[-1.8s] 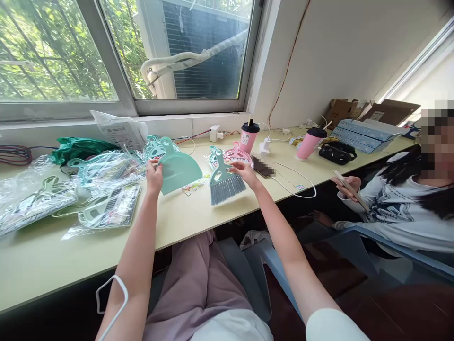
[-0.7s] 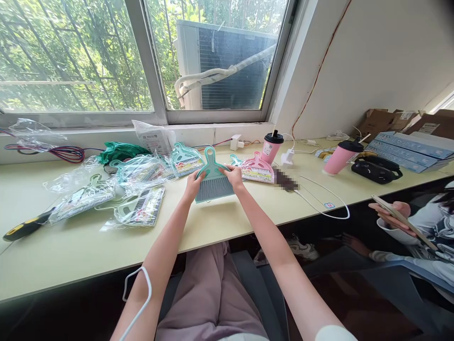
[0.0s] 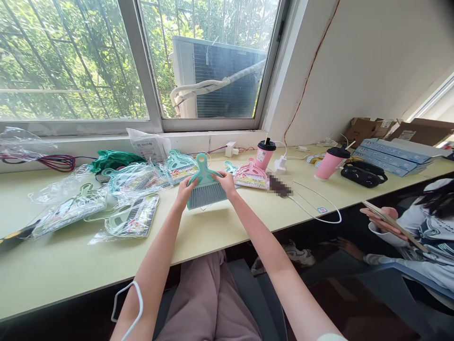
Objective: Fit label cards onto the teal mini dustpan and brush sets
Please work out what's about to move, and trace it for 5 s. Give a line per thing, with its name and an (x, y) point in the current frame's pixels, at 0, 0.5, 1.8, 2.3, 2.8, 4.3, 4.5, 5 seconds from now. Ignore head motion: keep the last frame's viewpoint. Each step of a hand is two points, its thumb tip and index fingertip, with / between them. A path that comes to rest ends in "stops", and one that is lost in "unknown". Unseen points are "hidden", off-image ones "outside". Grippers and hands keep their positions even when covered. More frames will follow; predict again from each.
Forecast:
teal mini dustpan: (206, 186) (188, 175) (198, 180) (199, 179) (200, 179) (199, 178) (198, 175) (201, 176)
teal mini brush with grey bristles: (206, 185) (188, 175) (198, 181) (199, 178) (200, 179) (198, 177) (197, 174) (200, 176)
colourful yellow label card: (210, 200) (210, 200) (214, 203) (203, 185) (204, 187) (201, 187) (202, 181) (204, 183)
left hand: (200, 179)/(201, 181) (184, 175)/(183, 174) (191, 178)/(191, 179) (192, 178)/(195, 178) (199, 188)/(195, 180) (196, 187)/(193, 179) (194, 186)/(190, 177) (198, 187)/(193, 179)
right hand: (210, 174)/(211, 173) (211, 195)/(212, 181) (216, 200)/(214, 189) (205, 185)/(207, 173) (207, 185)/(209, 171) (214, 174)/(218, 172) (214, 173)/(211, 174) (206, 182)/(208, 180)

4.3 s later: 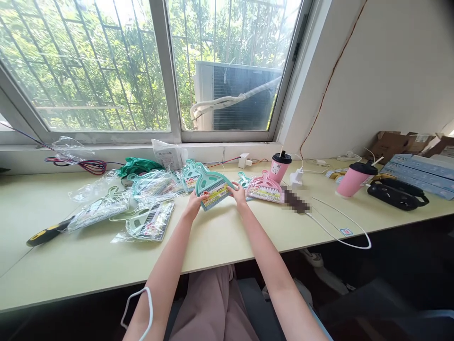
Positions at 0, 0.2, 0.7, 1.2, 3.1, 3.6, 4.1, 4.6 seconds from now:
teal mini dustpan: (213, 187) (212, 183) (215, 185) (222, 182) (219, 189) (218, 189) (216, 195) (215, 196)
teal mini brush with grey bristles: (212, 186) (211, 182) (214, 184) (221, 181) (219, 188) (218, 188) (215, 195) (214, 195)
colourful yellow label card: (215, 195) (216, 189) (218, 192) (225, 189) (224, 194) (222, 194) (221, 198) (220, 199)
clear plastic bag: hidden hidden hidden (166, 185) (176, 185) (178, 185) (186, 186) (196, 184)
left hand: (210, 195)/(207, 187) (209, 194)/(204, 185) (211, 195)/(207, 188) (188, 187)/(183, 180) (187, 195)/(192, 185) (187, 196)/(191, 190) (189, 196)/(197, 192) (198, 193)/(210, 182)
right hand: (227, 183)/(231, 182) (228, 182)/(224, 183) (219, 191)/(221, 189) (226, 187)/(228, 184) (225, 191)/(228, 188) (224, 191)/(226, 188) (222, 195)/(225, 192) (220, 195)/(222, 193)

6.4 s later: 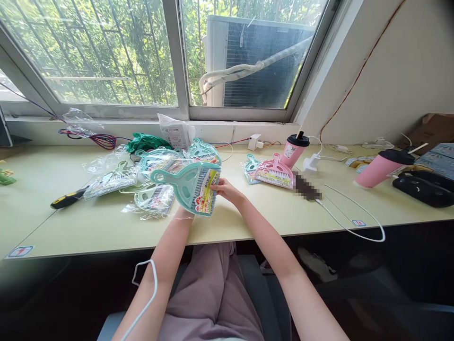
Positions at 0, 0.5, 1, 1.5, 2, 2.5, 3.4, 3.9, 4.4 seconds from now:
teal mini dustpan: (193, 187) (194, 188) (218, 163) (233, 157) (227, 159) (226, 161) (207, 159) (212, 162) (212, 167)
teal mini brush with grey bristles: (194, 187) (194, 188) (218, 163) (233, 157) (227, 159) (226, 161) (207, 158) (212, 161) (212, 166)
colourful yellow label card: (206, 190) (207, 192) (221, 171) (235, 165) (230, 168) (229, 169) (212, 163) (216, 167) (215, 173)
clear plastic bag: (186, 189) (187, 189) (214, 161) (233, 160) (228, 163) (226, 164) (208, 163) (213, 165) (213, 170)
right hand: (210, 187)/(206, 182) (209, 188)/(206, 183) (224, 171)/(225, 168) (236, 167)/(237, 163) (233, 168)/(235, 163) (232, 168)/(234, 166) (255, 163)/(256, 164) (235, 166)/(236, 161) (229, 170)/(233, 160)

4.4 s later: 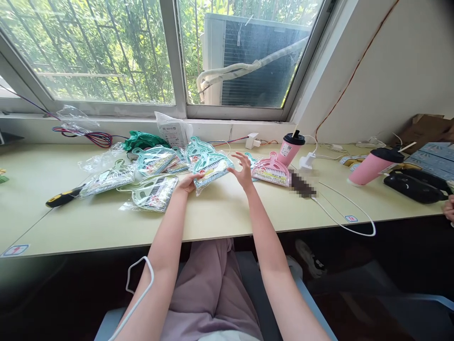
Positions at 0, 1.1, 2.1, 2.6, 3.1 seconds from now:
teal mini dustpan: (209, 165) (218, 164) (225, 162) (222, 162) (221, 162)
teal mini brush with grey bristles: (209, 164) (218, 163) (225, 161) (222, 161) (221, 162)
colourful yellow label card: (212, 170) (221, 171) stops
clear plastic bag: (210, 168) (219, 166) (225, 163) (222, 163) (221, 164)
left hand: (203, 175)/(202, 171) (215, 176)/(214, 171) (217, 171)/(215, 164) (212, 167)/(210, 168) (211, 165)/(210, 167)
right hand: (226, 168)/(230, 158) (235, 163)/(237, 161) (237, 167)/(239, 168) (233, 166)/(234, 168) (230, 167)/(232, 167)

